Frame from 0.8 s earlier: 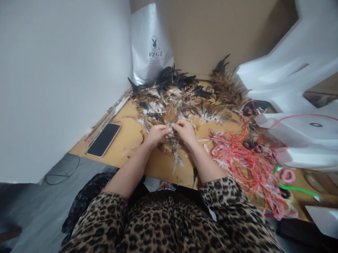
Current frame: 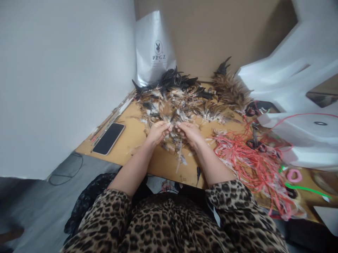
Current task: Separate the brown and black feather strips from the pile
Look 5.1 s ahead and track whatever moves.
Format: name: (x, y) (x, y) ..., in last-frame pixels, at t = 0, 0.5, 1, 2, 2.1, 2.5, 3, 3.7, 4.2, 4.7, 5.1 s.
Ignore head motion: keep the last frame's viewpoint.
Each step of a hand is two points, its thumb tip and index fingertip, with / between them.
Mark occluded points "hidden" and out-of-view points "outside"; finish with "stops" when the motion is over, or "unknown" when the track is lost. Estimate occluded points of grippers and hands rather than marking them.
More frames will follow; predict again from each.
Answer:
bunch of brown feathers: (168, 114) (172, 114) (166, 115) (165, 115) (164, 114) (155, 109) (154, 109) (153, 109) (163, 113) stops
left hand: (171, 124)/(170, 126) (172, 125)/(171, 128) (169, 123)/(169, 124) (170, 124)/(170, 125) (170, 124)/(170, 125) (162, 118)/(162, 119) (160, 118)/(160, 118) (159, 117)/(160, 118) (168, 123)/(168, 122) stops
right hand: (177, 123)/(177, 128) (172, 128)/(174, 130) (173, 126)/(173, 126) (171, 122)/(173, 123) (170, 122)/(172, 123) (171, 124)/(171, 125) (165, 135)/(170, 138) (176, 121)/(179, 121) (170, 121)/(172, 123) (170, 121)/(172, 123) (171, 123)/(175, 124)

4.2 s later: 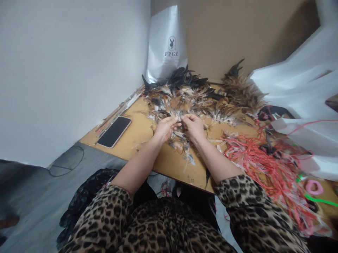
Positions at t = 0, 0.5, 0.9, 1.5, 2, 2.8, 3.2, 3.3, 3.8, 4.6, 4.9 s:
bunch of brown feathers: (175, 108) (176, 108) (178, 109) (178, 110) (181, 109) (184, 109) (179, 110) (178, 109) (181, 110) (181, 110) (184, 110)
left hand: (179, 118)/(179, 119) (180, 119)/(178, 121) (182, 120)/(180, 121) (182, 121)/(182, 122) (183, 122)/(183, 124) (184, 123)/(183, 125) (182, 121)/(180, 122) (181, 121)/(180, 122) (183, 121)/(181, 123) (182, 121)/(182, 123) (184, 122)/(183, 125)

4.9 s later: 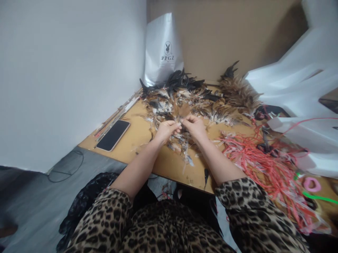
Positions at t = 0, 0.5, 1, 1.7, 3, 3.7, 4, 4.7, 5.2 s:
bunch of brown feathers: (181, 112) (180, 112) (177, 110) (176, 110) (164, 106) (172, 106) (177, 111) stops
left hand: (181, 124)/(181, 127) (181, 123)/(180, 127) (178, 122)/(179, 123) (178, 121)/(181, 122) (170, 115)/(171, 115) (176, 119)/(178, 119) (179, 123)/(181, 123) stops
right hand: (181, 120)/(184, 123) (181, 120)/(184, 123) (181, 120)/(181, 120) (180, 123)/(179, 121) (194, 122)/(195, 125) (192, 113)/(193, 118) (192, 111)/(194, 117) (182, 116)/(184, 121) (181, 117)/(182, 121)

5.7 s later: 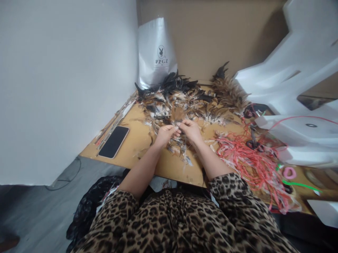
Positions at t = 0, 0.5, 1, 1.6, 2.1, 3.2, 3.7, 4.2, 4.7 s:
bunch of brown feathers: (178, 116) (158, 111) (161, 111) (177, 117) (176, 117) (173, 116) (179, 116) (176, 115) (175, 116)
left hand: (178, 128)/(179, 131) (165, 120)/(166, 119) (168, 121)/(168, 120) (177, 127)/(178, 128) (178, 128)/(177, 130) (176, 127)/(179, 127) (179, 128)/(180, 131) (178, 128)/(180, 130) (178, 127)/(179, 128)
right hand: (178, 123)/(180, 127) (183, 126)/(182, 127) (182, 127)/(183, 129) (179, 124)/(182, 127) (178, 125)/(179, 126) (176, 129)/(178, 125) (179, 126)/(182, 130) (193, 124)/(192, 124) (207, 141)/(205, 141)

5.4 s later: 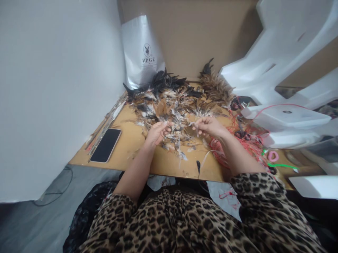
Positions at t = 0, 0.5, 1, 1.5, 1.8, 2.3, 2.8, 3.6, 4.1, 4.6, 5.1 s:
bunch of brown feathers: (163, 112) (170, 117) (170, 115) (172, 122) (168, 126) (174, 116) (170, 125) (171, 124) (177, 115) (180, 119) (178, 122)
thin pale plastic tie string: (204, 151) (179, 124) (177, 127) (175, 130) (173, 133) (174, 128) (178, 133) (178, 133) (174, 126) (177, 129) (177, 129)
left hand: (167, 123)/(168, 124) (171, 129)/(172, 129) (171, 126)/(172, 128) (177, 132)/(176, 136) (183, 141)/(178, 145) (173, 126)/(174, 129) (181, 136)/(179, 141) (180, 137)/(178, 142) (174, 127)/(175, 130) (177, 132)/(176, 134) (175, 127)/(177, 130)
right hand: (195, 127)/(196, 127) (185, 121)/(183, 122) (181, 124)/(180, 127) (178, 125)/(180, 127) (175, 134)/(177, 135) (176, 127)/(176, 130) (178, 130)/(180, 131) (179, 133)/(180, 135) (174, 125)/(175, 128) (179, 125)/(184, 129) (178, 128)/(183, 131)

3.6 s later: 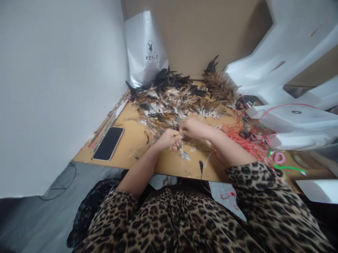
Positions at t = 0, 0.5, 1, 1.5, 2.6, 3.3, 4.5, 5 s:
bunch of brown feathers: (174, 123) (180, 114) (183, 118) (182, 121) (180, 121) stops
thin pale plastic tie string: (181, 133) (177, 126) stops
left hand: (183, 136)/(180, 141) (177, 126)/(178, 129) (180, 131)/(178, 133) (178, 127)/(180, 129) (180, 130)/(179, 130) (180, 129)/(178, 129) stops
right hand: (182, 132)/(183, 134) (177, 125)/(178, 127) (182, 124)/(188, 128) (181, 128)/(186, 130) (183, 127)/(182, 127) (183, 130)/(183, 133) (180, 131)/(177, 132) (180, 129)/(177, 130)

